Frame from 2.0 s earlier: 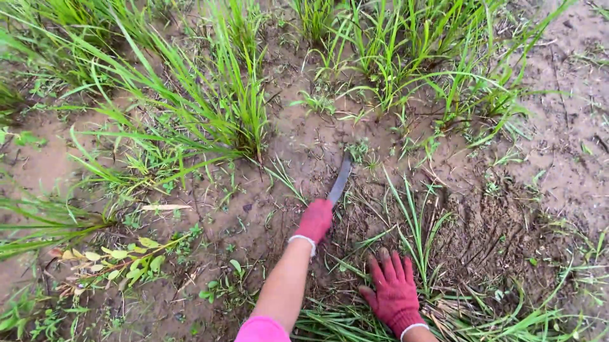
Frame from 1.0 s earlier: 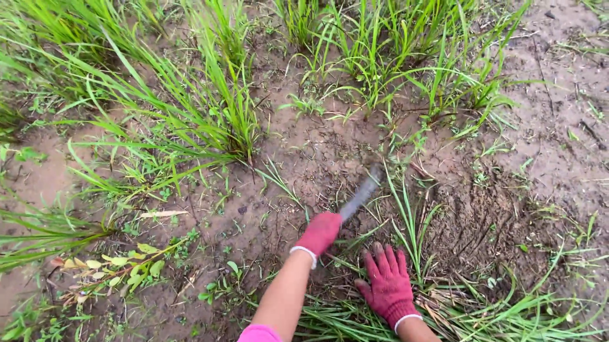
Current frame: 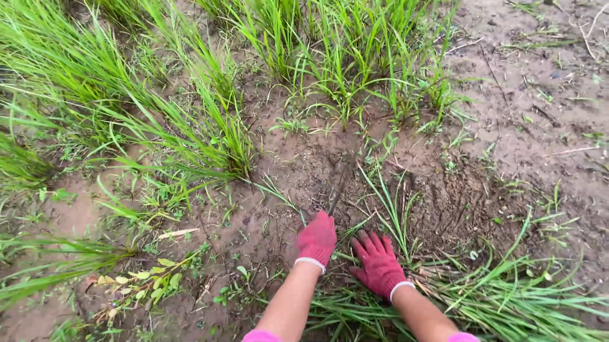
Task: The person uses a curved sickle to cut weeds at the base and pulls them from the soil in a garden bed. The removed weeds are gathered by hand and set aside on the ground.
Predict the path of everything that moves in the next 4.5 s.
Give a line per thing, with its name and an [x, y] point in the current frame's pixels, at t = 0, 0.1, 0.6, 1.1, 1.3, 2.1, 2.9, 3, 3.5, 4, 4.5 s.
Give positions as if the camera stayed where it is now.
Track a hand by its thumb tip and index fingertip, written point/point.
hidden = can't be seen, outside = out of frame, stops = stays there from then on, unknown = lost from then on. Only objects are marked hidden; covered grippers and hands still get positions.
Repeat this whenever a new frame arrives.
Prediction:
curved metal sickle: [335, 199] [341, 209] [359, 199] [349, 186] [367, 189] [354, 195] [368, 176] [344, 157] [384, 184] [368, 200] [355, 216]
loose long grass blades: [395, 217] [395, 217] [416, 281] hidden hidden hidden hidden hidden hidden hidden hidden
left hand: [329, 221]/[325, 229] [330, 234]/[329, 235] [350, 211]/[345, 224] [344, 204]/[344, 207] [345, 201]/[344, 205] [339, 198]/[339, 210] [359, 188]/[361, 198] [346, 180]/[353, 188] [379, 195]/[375, 208] [362, 216]/[357, 228] [354, 228]/[348, 232]
right hand: [350, 269]/[353, 239] [355, 270]/[359, 237] [388, 283]/[386, 264] [386, 297]/[384, 272] [385, 295]/[384, 271] [386, 297]/[385, 272] [385, 281]/[389, 252] [385, 250]/[392, 221] [397, 175]/[412, 157] [396, 196]/[412, 181] [376, 264]/[391, 241]

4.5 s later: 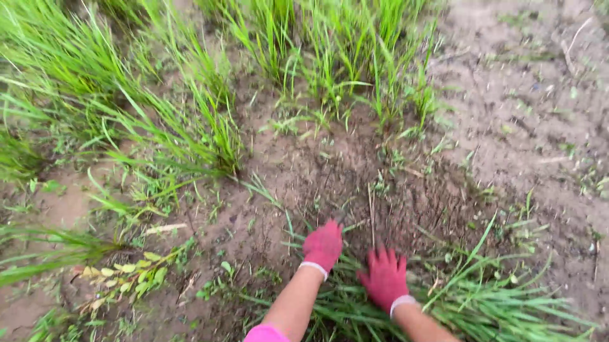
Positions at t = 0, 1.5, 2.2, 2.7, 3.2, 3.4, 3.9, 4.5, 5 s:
curved metal sickle: [338, 219] [316, 119] [302, 154] [281, 167] [247, 153] [286, 155] [256, 149] [277, 138] [283, 154]
bunch of grass and small weeds: hidden hidden hidden hidden hidden hidden hidden [324, 133] [290, 124]
left hand: [336, 230]/[331, 234] [309, 145]/[310, 169] [309, 169]/[311, 183] [283, 189]/[280, 183] [260, 177]/[256, 171] [282, 173]/[281, 170] [275, 171]/[271, 167] [276, 158]/[275, 151] [280, 166]/[280, 164]
right hand: [356, 266]/[371, 244] [325, 108]/[348, 105] [342, 151]/[351, 144] [286, 166]/[292, 169] [294, 143]/[299, 145] [297, 144]/[301, 147] [304, 138]/[309, 142] [324, 135]/[330, 138] [292, 136]/[287, 136]

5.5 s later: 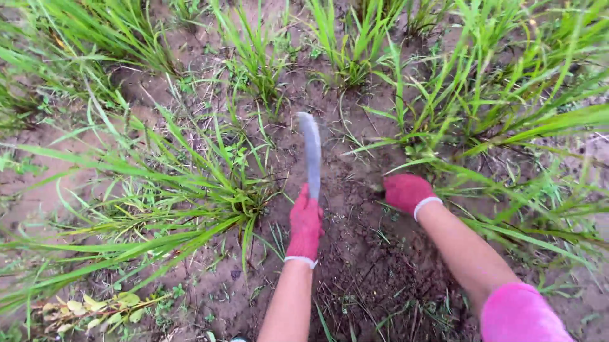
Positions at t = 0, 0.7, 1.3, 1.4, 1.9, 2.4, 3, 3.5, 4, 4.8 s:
curved metal sickle: [313, 161] [333, 203] [350, 209] [379, 255] [394, 223] [388, 236] [387, 204] [439, 303] [397, 213] [496, 296]
bunch of grass and small weeds: [388, 187] [403, 223] [419, 227] [418, 230] [449, 262] [426, 200] [454, 277] [482, 271] [532, 300] [566, 332]
left hand: [317, 206]/[312, 190] [332, 259]/[334, 244] [353, 259]/[352, 243] [364, 275]/[364, 260] [378, 249]/[377, 235] [367, 270]/[368, 255] [383, 247]/[386, 239] [426, 306]/[427, 298] [393, 260]/[389, 240] [446, 289]/[449, 270]
right hand: [389, 188]/[389, 192] [412, 226]/[413, 230] [430, 232]/[432, 236] [431, 240]/[433, 244] [462, 270]/[462, 268] [425, 199]/[430, 210] [469, 287]/[465, 283] [479, 287]/[472, 284] [512, 304]/[512, 312] [550, 331]/[544, 339]

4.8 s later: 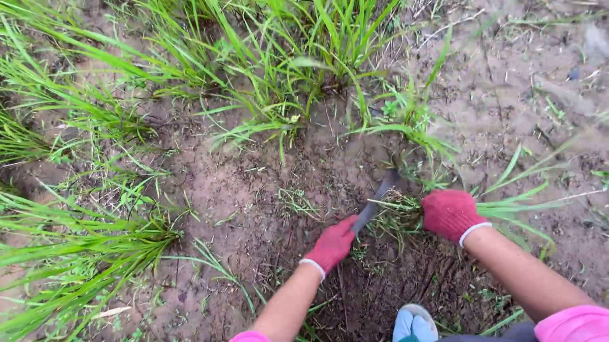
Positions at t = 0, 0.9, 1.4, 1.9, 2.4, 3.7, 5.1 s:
curved metal sickle: [373, 204] [321, 176] [317, 156] [336, 163] [358, 165] [371, 179] [390, 175]
bunch of grass and small weeds: [447, 204] [442, 210] [438, 214] [418, 203] [400, 186] [438, 142] [485, 204]
left hand: [333, 219]/[335, 202] [314, 222]/[313, 206] [323, 207]/[319, 189] [325, 198]/[328, 181] [341, 195]/[340, 195] [359, 197]/[358, 186] [354, 195]/[353, 180]
right hand: [436, 210]/[436, 218] [417, 212]/[419, 214] [415, 224]/[417, 218] [387, 214]/[389, 207] [378, 188]/[376, 178] [407, 143]/[405, 143] [464, 209]/[465, 211]

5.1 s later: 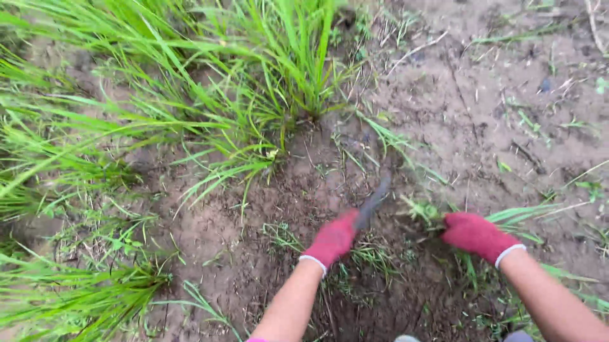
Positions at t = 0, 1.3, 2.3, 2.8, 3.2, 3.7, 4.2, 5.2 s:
curved metal sickle: [371, 202] [377, 191] [175, 166] [201, 188] [188, 118] [229, 169] [245, 164] [219, 145]
bunch of grass and small weeds: [471, 224] [451, 194] [379, 242] stops
clump of long grass with roots: [255, 157] [255, 157] [255, 157] [295, 120] [318, 162] [319, 170] [332, 176] [341, 176]
left hand: [336, 225]/[336, 210] [357, 202]/[356, 193] [174, 199]/[180, 187] [188, 220]/[193, 225] [199, 166]/[204, 172] [212, 199]/[207, 207] [220, 180]/[221, 188] [207, 183]/[209, 191]
right hand: [448, 232]/[450, 233] [442, 191]/[443, 189] [284, 224]/[289, 219] [270, 149]/[275, 151] [276, 155]/[284, 160] [271, 156]/[280, 161] [283, 169]/[290, 172] [298, 174]/[302, 179]

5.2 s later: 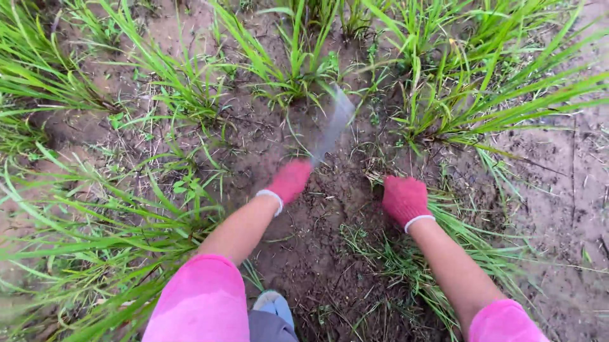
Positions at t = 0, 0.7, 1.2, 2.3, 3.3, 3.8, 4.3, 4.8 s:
curved metal sickle: [331, 133] [328, 115] [350, 192] [380, 224] [364, 159] [393, 179] [354, 121] [405, 174]
clump of long grass with roots: [447, 217] [463, 218] [473, 237] [523, 242] [450, 260] stops
tall thick grass clump: [457, 109] [457, 109] [457, 109] [457, 109] [486, 140] [516, 168] [522, 193] [490, 201]
left hand: [303, 168]/[298, 175] [318, 163]/[311, 173] [322, 196]/[314, 203] [353, 235]/[336, 243] [356, 197]/[351, 207] [355, 182]/[351, 194] [361, 177]/[358, 186] [383, 180]/[375, 192]
right hand: [392, 192]/[392, 199] [409, 214]/[405, 216] [413, 207]/[414, 209] [464, 233]/[468, 244] [413, 148]/[417, 153] [440, 154]/[442, 155] [449, 164]/[449, 161] [428, 169]/[429, 173]

